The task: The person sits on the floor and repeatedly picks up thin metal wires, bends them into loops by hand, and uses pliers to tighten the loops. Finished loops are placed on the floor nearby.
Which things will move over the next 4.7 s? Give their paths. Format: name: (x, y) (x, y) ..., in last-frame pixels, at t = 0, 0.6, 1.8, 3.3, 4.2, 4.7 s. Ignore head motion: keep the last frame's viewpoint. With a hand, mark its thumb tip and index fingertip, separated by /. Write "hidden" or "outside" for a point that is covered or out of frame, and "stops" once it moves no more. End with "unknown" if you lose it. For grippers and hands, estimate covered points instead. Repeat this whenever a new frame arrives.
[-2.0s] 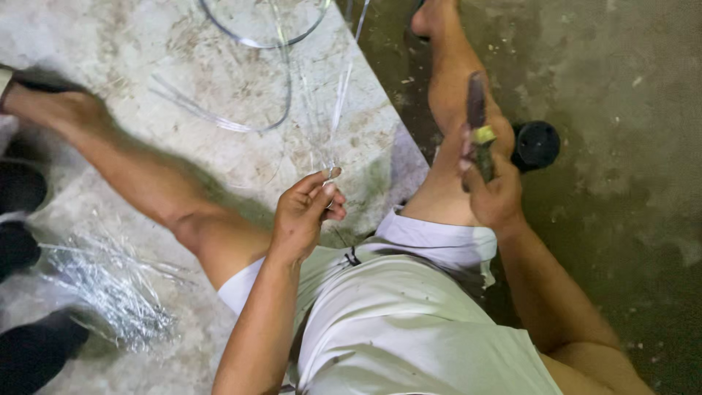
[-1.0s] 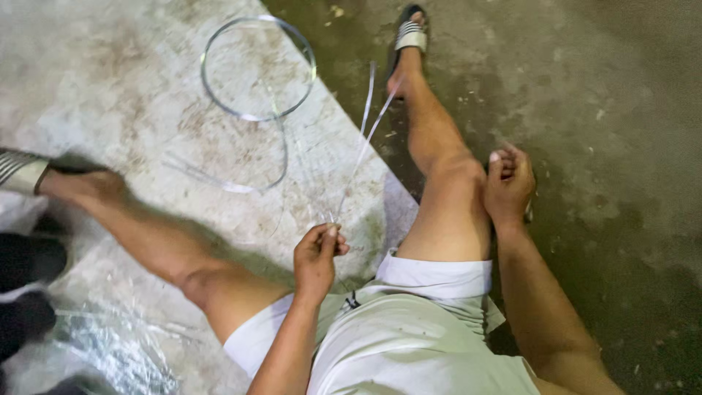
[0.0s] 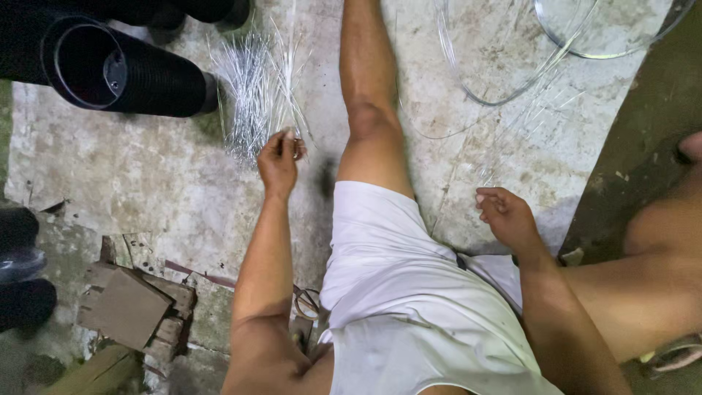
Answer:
thin scrap wire strands: (439, 136) (452, 128) (469, 161) (522, 124) (513, 128) (511, 142)
left hand: (290, 136)/(294, 131) (434, 135)/(435, 128) (480, 187)/(496, 174) (518, 118)/(531, 108) (512, 112)/(523, 106) (516, 115)/(530, 114)
right hand: (479, 201)/(476, 194) (452, 212)/(456, 205) (521, 166)/(531, 154) (513, 219)/(515, 196) (485, 216)/(484, 195) (492, 193)/(499, 180)

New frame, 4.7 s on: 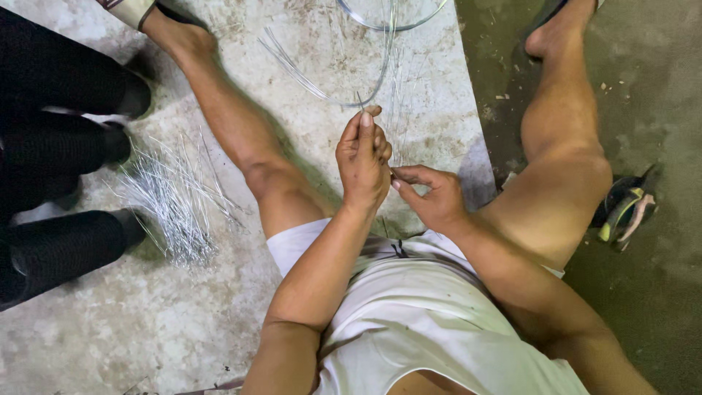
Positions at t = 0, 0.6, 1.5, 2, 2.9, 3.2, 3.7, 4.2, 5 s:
thin scrap wire strands: (373, 143) (369, 145) (369, 200) (401, 142) (389, 180) (390, 180) (388, 181) (414, 171) (425, 172)
left hand: (365, 119)/(379, 111) (351, 115)/(363, 112) (280, 197)/(272, 204) (317, 128)/(312, 111) (430, 183)/(430, 178) (429, 178)/(430, 175) (427, 179)/(427, 177) (431, 185)/(426, 187) (434, 197)/(430, 212)
right hand: (397, 186)/(397, 171) (404, 189)/(404, 192) (487, 227)/(494, 217) (452, 179)/(454, 180) (434, 185)/(435, 186) (440, 187)/(434, 185) (440, 186)/(435, 187) (436, 190)/(432, 189) (452, 204)/(455, 194)

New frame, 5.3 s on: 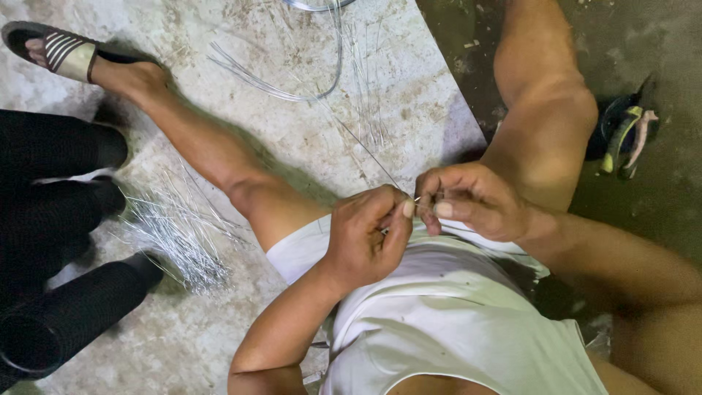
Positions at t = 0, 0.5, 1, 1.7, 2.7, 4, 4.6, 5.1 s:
thin scrap wire strands: (395, 183) (406, 193) (409, 189) (425, 184) (435, 145) (425, 20) hidden hidden
bunch of straight wires: hidden hidden hidden hidden hidden (351, 106) (336, 116) (333, 114)
left hand: (406, 205)/(400, 215) (410, 207)/(402, 219) (409, 196)/(403, 208) (405, 199)/(402, 201) (407, 161)/(404, 129) (364, 158)/(370, 156) (347, 153)/(357, 146) (344, 153)/(355, 144)
right hand: (435, 208)/(423, 210) (430, 208)/(427, 207) (438, 209)/(431, 180) (423, 195)/(419, 194) (429, 149)/(432, 156) outside (392, 93)/(388, 86) (402, 49)/(398, 47)

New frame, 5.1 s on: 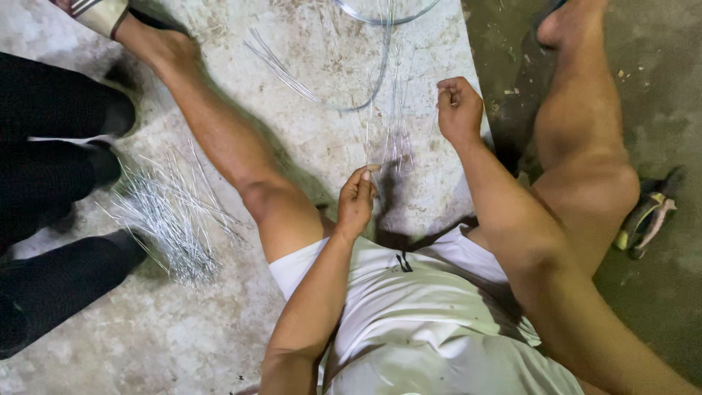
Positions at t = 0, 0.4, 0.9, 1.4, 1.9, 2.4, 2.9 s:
bunch of straight wires: (367, 137) (365, 135) (382, 127) (388, 156) (386, 165) (388, 163) (415, 144)
left hand: (367, 176)/(380, 170) (359, 178)/(372, 172) (371, 180)/(385, 179) (379, 173)/(399, 171) (386, 170)/(400, 172) (387, 169)/(400, 172) (389, 197)/(399, 209)
right hand: (443, 91)/(439, 88) (405, 150)/(399, 149) (404, 156)/(398, 154) (391, 150)/(388, 147) (392, 150)/(390, 147) (391, 154)/(391, 151) (415, 149)/(410, 137)

